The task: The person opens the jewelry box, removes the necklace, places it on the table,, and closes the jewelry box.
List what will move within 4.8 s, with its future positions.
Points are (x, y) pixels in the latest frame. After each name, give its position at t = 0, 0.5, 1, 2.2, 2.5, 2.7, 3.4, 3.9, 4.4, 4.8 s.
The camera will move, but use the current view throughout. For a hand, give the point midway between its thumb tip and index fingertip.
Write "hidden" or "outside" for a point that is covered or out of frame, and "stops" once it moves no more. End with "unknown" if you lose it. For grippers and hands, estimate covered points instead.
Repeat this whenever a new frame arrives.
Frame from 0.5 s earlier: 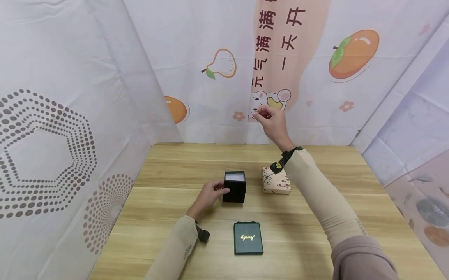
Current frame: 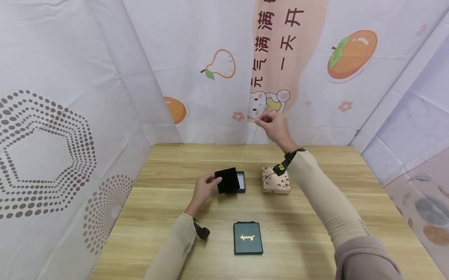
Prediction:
thin silver necklace: (257, 144) (261, 145) (258, 148) (246, 161) (246, 166) (247, 169) (248, 174) stops
right hand: (257, 120) (262, 123) (259, 125) (249, 172) (251, 182) (251, 186) (251, 195) (253, 198) stops

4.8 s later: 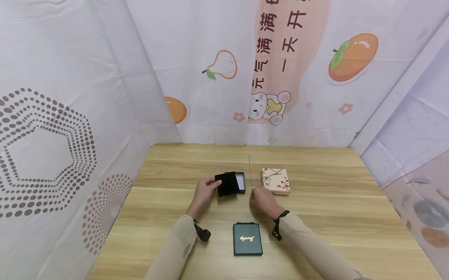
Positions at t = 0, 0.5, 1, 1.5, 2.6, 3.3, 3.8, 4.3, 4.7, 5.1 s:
right hand: (253, 202) (249, 196) (248, 190) (248, 185) (246, 181) (238, 185) stops

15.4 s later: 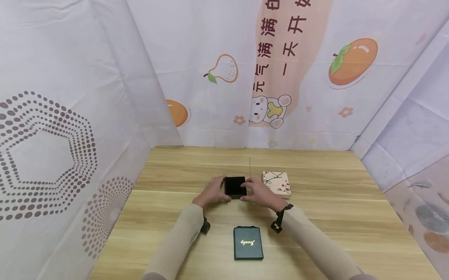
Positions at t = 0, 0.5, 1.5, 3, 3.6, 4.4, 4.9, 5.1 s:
dark green jewelry box lid: (248, 243) (248, 243) (248, 243) (247, 243) (246, 244) (244, 241) (245, 234) (245, 231)
right hand: (239, 195) (239, 209) (239, 251) (240, 251) (239, 249) (237, 247) (240, 240) (240, 237)

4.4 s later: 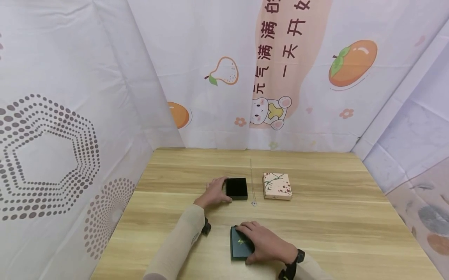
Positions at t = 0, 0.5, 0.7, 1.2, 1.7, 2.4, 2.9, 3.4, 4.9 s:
dark green jewelry box lid: (245, 242) (246, 235) (246, 232) (242, 227) (244, 214) (246, 197) (246, 186) (244, 182) (238, 186)
right hand: (238, 248) (240, 241) (241, 238) (237, 232) (240, 218) (243, 201) (242, 190) (240, 184) (234, 189)

